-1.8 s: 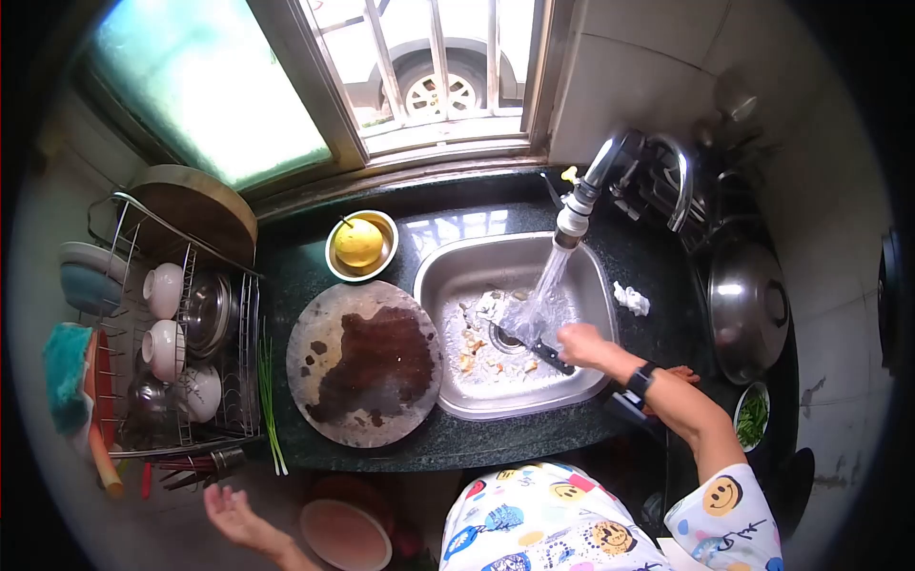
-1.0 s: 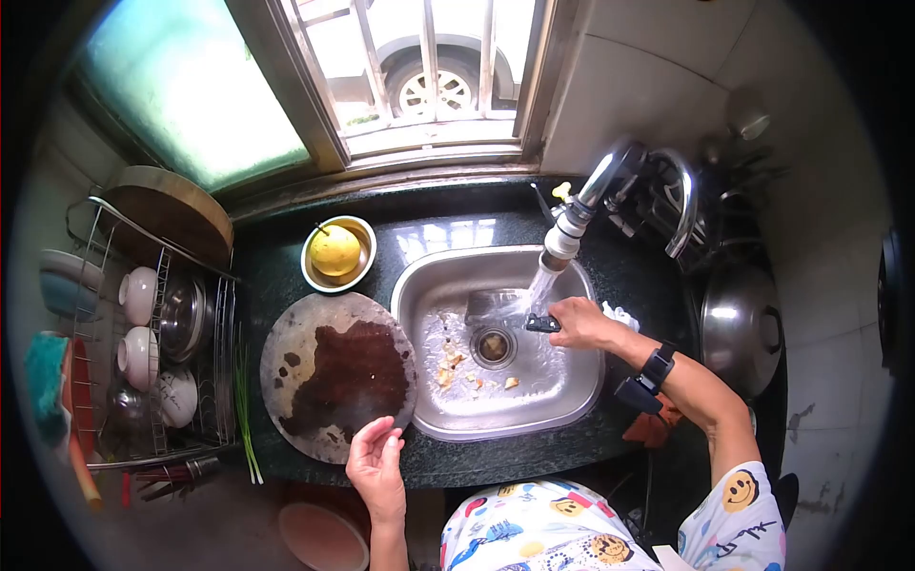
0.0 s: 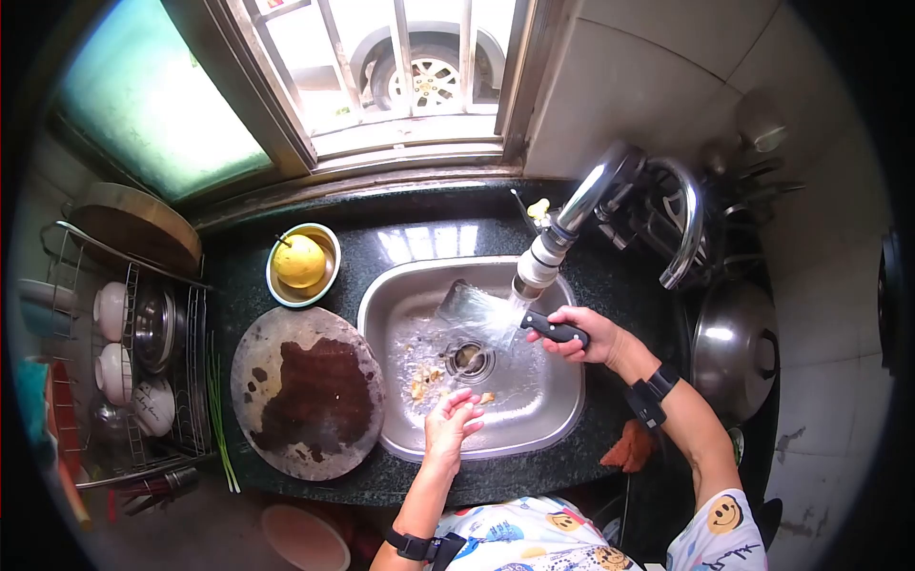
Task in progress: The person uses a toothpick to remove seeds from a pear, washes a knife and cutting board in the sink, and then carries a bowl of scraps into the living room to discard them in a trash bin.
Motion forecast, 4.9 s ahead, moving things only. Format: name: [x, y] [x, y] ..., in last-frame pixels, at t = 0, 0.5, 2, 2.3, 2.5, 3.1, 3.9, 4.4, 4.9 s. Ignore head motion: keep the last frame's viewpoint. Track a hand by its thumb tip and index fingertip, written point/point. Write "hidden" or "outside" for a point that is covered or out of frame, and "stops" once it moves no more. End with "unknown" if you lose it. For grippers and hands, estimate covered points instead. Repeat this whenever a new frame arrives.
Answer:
black-handled cleaver: [500, 318] [534, 349] [779, 183] [766, 182] [759, 180] [762, 182] [768, 187] stops
round dark wooden cutting board: [306, 393] [306, 393] [306, 393] [306, 393] [306, 393] [314, 387] [384, 398] [440, 394] [457, 372]
small white cloth: [604, 339] [604, 339] [604, 339] [604, 339] [604, 339] [604, 339] [604, 339] [604, 339] [549, 347]
left hand: [473, 402]/[470, 391] [482, 387]/[480, 379] [367, 420]/[366, 407] [361, 433]/[359, 420] [330, 438]/[333, 429] [240, 406]/[235, 401] [315, 445]/[307, 441] [385, 442]/[392, 414] [423, 412]/[421, 389]
right hand: [553, 316]/[530, 339] [593, 362]/[576, 372] [814, 175]/[818, 171] [797, 181]/[797, 174] [785, 181]/[786, 171] [743, 328]/[741, 312] [446, 365]/[449, 366] [508, 367]/[505, 365] [553, 363]/[544, 344]

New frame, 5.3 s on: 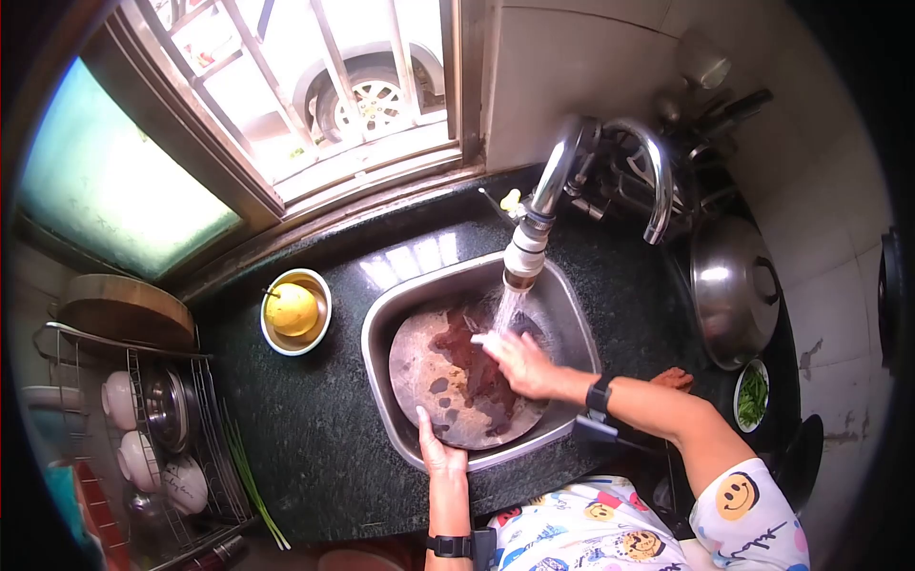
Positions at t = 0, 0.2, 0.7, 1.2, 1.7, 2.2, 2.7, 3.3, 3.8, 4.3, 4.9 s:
round dark wooden cutting board: [469, 375] [472, 377] [463, 380] [464, 386] [464, 381] [467, 380] [470, 378] [463, 379] [465, 412] [428, 492] outside
small white cloth: [485, 340] [499, 322] [511, 315] [444, 336] [437, 411] [535, 334] [492, 441] [464, 389] [542, 355] [506, 310] [538, 353]
left hand: [419, 407]/[435, 396] [420, 406]/[440, 396] [399, 420]/[431, 398] stops
right hand: [504, 367]/[485, 345] [495, 353]/[492, 325] [501, 341]/[499, 313] [456, 353]/[440, 338] [445, 416]/[445, 415] [539, 347]/[535, 344] [509, 444]/[503, 438] [483, 411]/[465, 396] [536, 338]/[534, 342] [504, 307]/[496, 301] [537, 333]/[539, 347]

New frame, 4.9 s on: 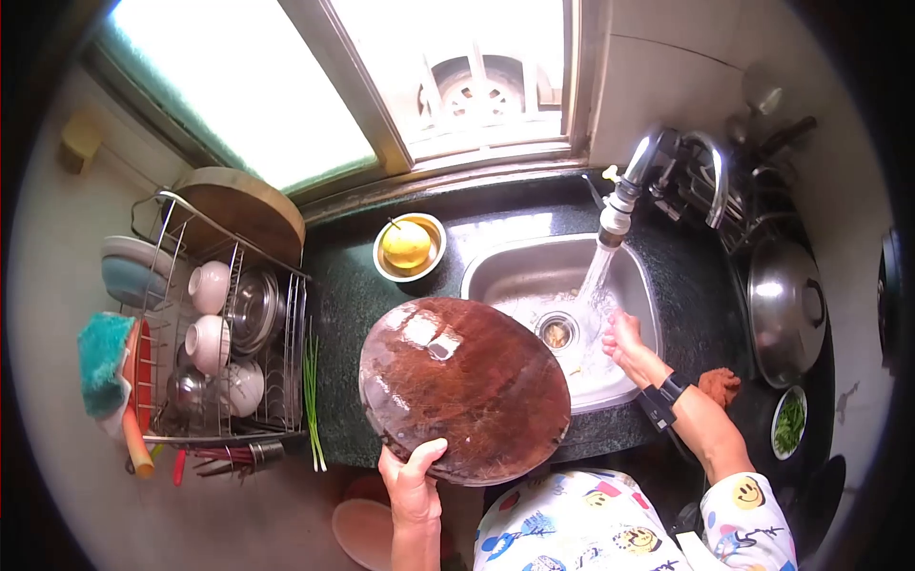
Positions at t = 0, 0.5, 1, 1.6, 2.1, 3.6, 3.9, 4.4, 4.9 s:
round dark wooden cutting board: [465, 390] [389, 380] [296, 336] [274, 330] [270, 329] [269, 347] [267, 349] [268, 356] [264, 367]
small white cloth: [610, 328] [552, 391] [424, 440] [457, 384] [362, 391] [527, 413] [597, 389] [622, 409] [624, 407]
left hand: [440, 444]/[416, 410] [318, 430]/[316, 399] [246, 360]/[239, 342] [228, 349]/[204, 333] [226, 355]/[194, 335] [237, 390]/[201, 377] [240, 393]/[199, 380] [241, 404]/[202, 390] [259, 436]/[220, 430]
right hand: [613, 309]/[612, 322] [555, 398]/[549, 372] [429, 444]/[419, 428] [462, 389]/[455, 372] [371, 401]/[357, 383] [524, 422]/[521, 400] [595, 397]/[599, 369] [616, 422]/[627, 394] [618, 417]/[628, 391]

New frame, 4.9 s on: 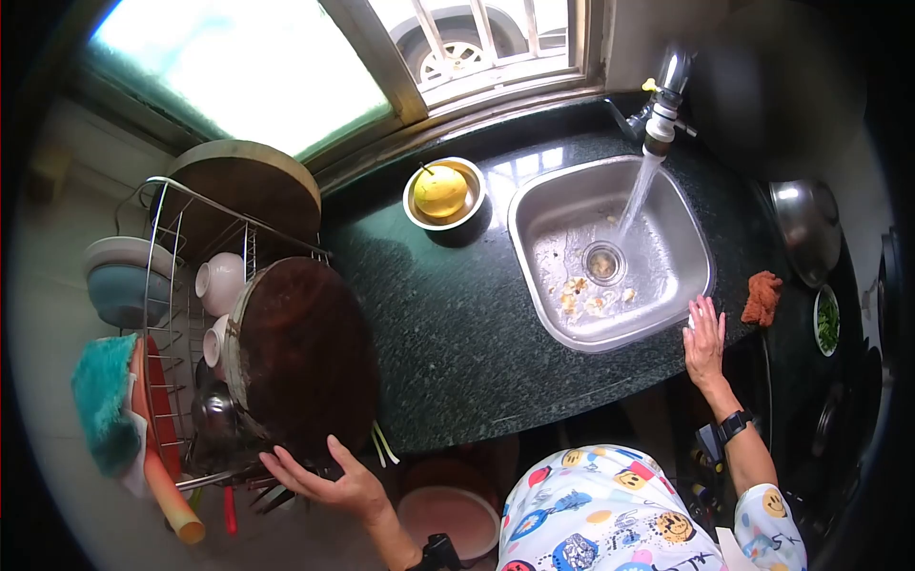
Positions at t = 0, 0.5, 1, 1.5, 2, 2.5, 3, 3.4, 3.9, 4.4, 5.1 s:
small white cloth: [692, 320] [692, 320] [691, 318] [701, 301] [691, 191] [645, 164] [754, 223] [722, 277] [698, 220] [667, 167] [636, 217]
orange rag: [762, 297] [762, 297] [762, 297] [762, 297] [762, 297] [762, 297] [762, 297] [738, 282] [713, 225] [673, 175] [636, 234]
left hand: [323, 442]/[274, 447] [360, 461]/[305, 479] [409, 479]/[367, 473] [516, 333]/[477, 307] [547, 334]/[480, 298] [543, 338]/[476, 300] unknown
right hand: [689, 331]/[693, 303] [690, 331]/[692, 304] [687, 331]/[693, 303] [693, 312]/[708, 284] [681, 190]/[697, 175] [652, 184]/[641, 162] [754, 239]/[747, 221] [714, 299]/[719, 273] [692, 243]/[694, 220] [665, 189]/[664, 165] [626, 227]/[637, 215]

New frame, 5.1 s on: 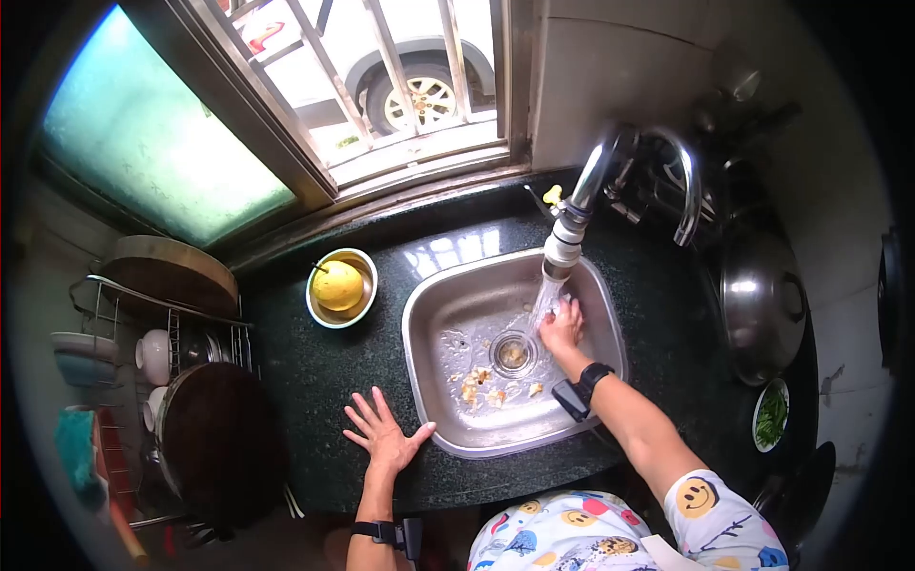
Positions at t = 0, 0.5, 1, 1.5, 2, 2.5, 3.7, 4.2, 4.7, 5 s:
small white cloth: [559, 304] [449, 331] [448, 387] [514, 409] [544, 409] [446, 395] [555, 331] [544, 322] [559, 310] [569, 294]
orange rag: [558, 321] [443, 345] [451, 398] [509, 406] [535, 395] [445, 388] [551, 354] [525, 333] [504, 343] [515, 340]
right hand: [545, 315]/[561, 301] [448, 355]/[442, 335] [457, 413]/[447, 399] [519, 421]/[512, 417] [554, 413]/[548, 412] [451, 410]/[443, 398] [553, 349]/[556, 331] [540, 341]/[546, 325] [572, 295]/[566, 295] [586, 290]/[587, 287]

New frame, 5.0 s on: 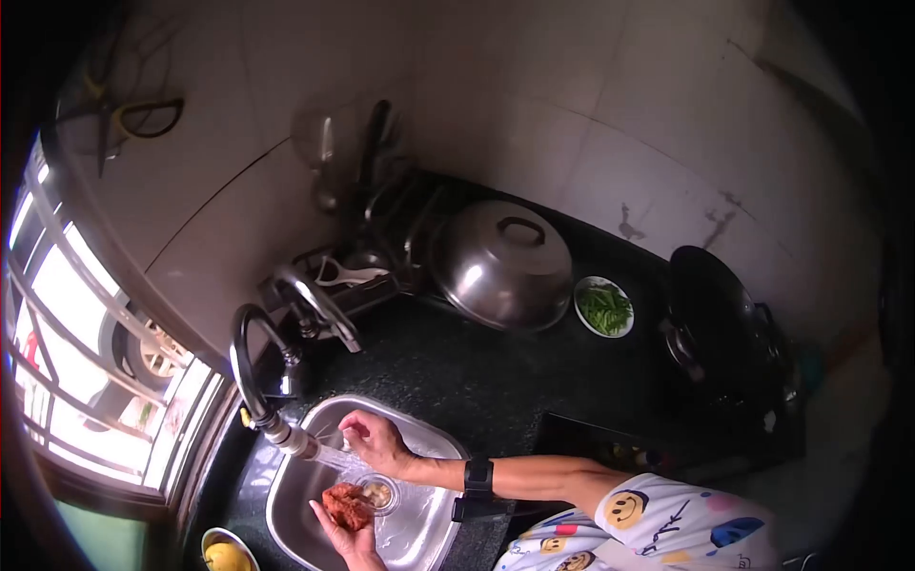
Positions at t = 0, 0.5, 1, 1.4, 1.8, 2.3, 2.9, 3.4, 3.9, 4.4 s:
small white cloth: [350, 433] [412, 379] stops
orange rag: [346, 504] [358, 474] [354, 487] [375, 523] [396, 532] [436, 392] stops
left hand: [310, 500]/[332, 488] [327, 461]/[335, 453] [336, 485]/[341, 468] [334, 530]/[361, 498] [357, 536]/[385, 506] [353, 568]/[318, 563] outside stops
right hand: [345, 433]/[344, 429] [344, 444]/[347, 446] [342, 480]/[338, 477] [359, 527]/[365, 521] [379, 529]/[389, 529] [431, 441]/[420, 427] [396, 503]/[381, 499] [312, 418]/[282, 421] [325, 438]/[313, 438] [392, 490]/[392, 489]

